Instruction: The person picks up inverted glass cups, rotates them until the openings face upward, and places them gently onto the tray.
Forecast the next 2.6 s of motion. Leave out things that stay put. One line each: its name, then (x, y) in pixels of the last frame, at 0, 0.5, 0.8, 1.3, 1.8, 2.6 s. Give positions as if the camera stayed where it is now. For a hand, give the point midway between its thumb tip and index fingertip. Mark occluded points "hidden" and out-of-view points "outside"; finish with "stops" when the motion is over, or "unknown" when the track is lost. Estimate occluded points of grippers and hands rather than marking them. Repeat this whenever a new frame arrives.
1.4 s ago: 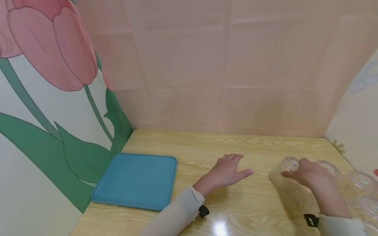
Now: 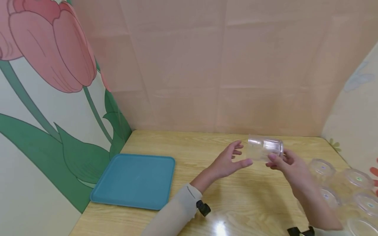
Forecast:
clear faceted glass cup: (264, 149) (255, 147) (249, 147) (239, 148) (230, 149) (211, 150)
left hand: (253, 149) (250, 147) (245, 147) (236, 148) (229, 149) (213, 147)
right hand: (277, 152) (266, 152) (260, 151) (249, 152) (241, 154) (249, 151)

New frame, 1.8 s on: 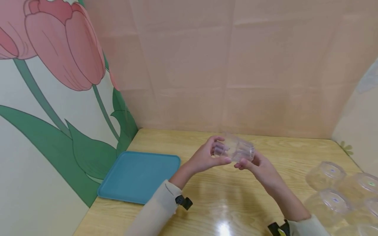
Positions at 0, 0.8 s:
clear faceted glass cup: (236, 149) (216, 149)
left hand: (235, 149) (218, 147)
right hand: (247, 155) (255, 152)

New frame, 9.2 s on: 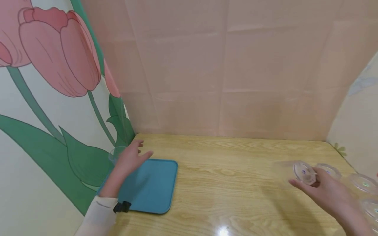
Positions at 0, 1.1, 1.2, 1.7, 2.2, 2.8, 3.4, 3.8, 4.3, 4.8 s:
clear faceted glass cup: (294, 173) (270, 161) (266, 160) (253, 158) (242, 157) (232, 158) (224, 159) (222, 159) (220, 161) (213, 159)
left hand: (155, 146) (185, 149) (188, 150) (199, 152) (211, 156) (220, 159) (223, 161) (222, 161) (220, 162) (212, 160)
right hand: (309, 175) (289, 164) (286, 164) (267, 163) (254, 161) (244, 160) (236, 164) (234, 165) (233, 168) (237, 167)

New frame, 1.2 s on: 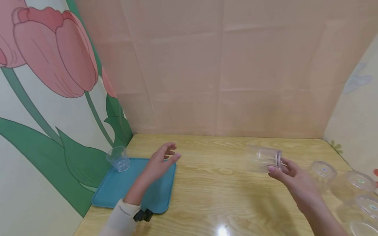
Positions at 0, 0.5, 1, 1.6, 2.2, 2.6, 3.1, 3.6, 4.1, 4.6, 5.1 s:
clear faceted glass cup: (264, 159) (251, 157) (239, 157) (230, 157) (221, 159) (220, 159) (218, 161) (211, 159) (194, 158) (180, 160) (171, 162)
left hand: (185, 150) (197, 152) (209, 156) (218, 159) (221, 161) (220, 161) (218, 162) (210, 160) (195, 159) (184, 161) (174, 162)
right hand: (283, 163) (265, 162) (252, 160) (242, 160) (234, 163) (232, 164) (231, 167) (234, 167) (249, 169) (259, 174) (273, 177)

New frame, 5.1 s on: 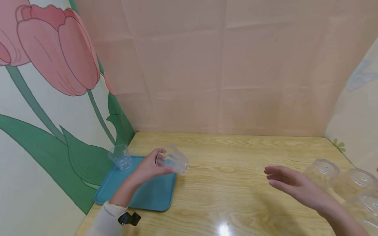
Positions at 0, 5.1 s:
clear faceted glass cup: (173, 160) (141, 158)
left hand: (177, 161) (142, 153)

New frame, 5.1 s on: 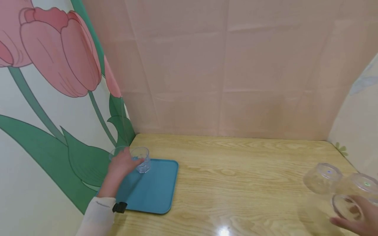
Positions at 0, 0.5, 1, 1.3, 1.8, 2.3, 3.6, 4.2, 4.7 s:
clear smooth glass cup: hidden (315, 190) (297, 182) (289, 176) (277, 168) (265, 162) (236, 157) (227, 161) (220, 162)
left hand: (142, 154) (152, 149) (165, 147) (173, 148) (183, 151) (193, 154) (216, 157) (221, 157) (220, 160)

